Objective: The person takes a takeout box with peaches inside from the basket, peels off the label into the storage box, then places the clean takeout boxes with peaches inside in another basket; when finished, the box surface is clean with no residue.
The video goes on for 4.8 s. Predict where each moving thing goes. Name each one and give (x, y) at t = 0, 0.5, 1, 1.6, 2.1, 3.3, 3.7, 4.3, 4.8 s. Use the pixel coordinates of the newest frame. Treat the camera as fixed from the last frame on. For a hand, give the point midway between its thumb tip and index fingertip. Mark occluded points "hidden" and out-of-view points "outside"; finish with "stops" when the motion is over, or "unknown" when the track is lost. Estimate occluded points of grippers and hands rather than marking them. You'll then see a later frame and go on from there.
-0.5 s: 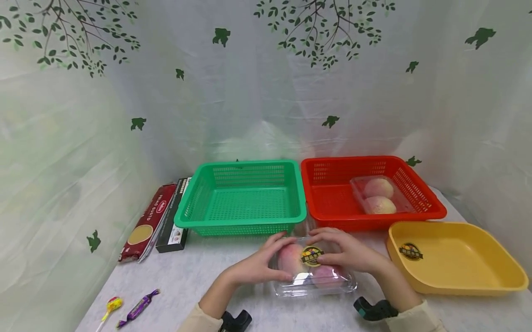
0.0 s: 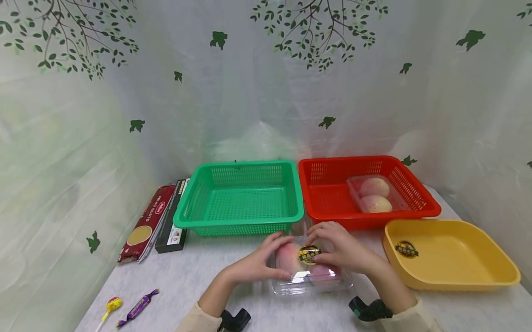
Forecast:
round black and yellow label: (309, 255) (309, 255) (310, 255) (336, 233) (394, 219) (430, 249) stops
right hand: (300, 253) (297, 250) (298, 248) (329, 226) (388, 215) (423, 244) (421, 237) (434, 204) (424, 200)

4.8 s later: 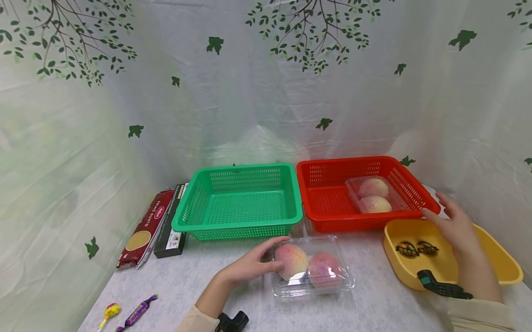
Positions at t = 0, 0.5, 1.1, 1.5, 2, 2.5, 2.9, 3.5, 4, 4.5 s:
clear plastic box with two peaches: (311, 267) (315, 268) (316, 271) (319, 276) (324, 269) (327, 214) (332, 184) (339, 183) (337, 190) (339, 193)
left hand: (279, 250) (281, 247) (282, 246) (285, 252) (288, 247) (290, 206) (302, 177) (322, 174) (324, 183) (321, 190)

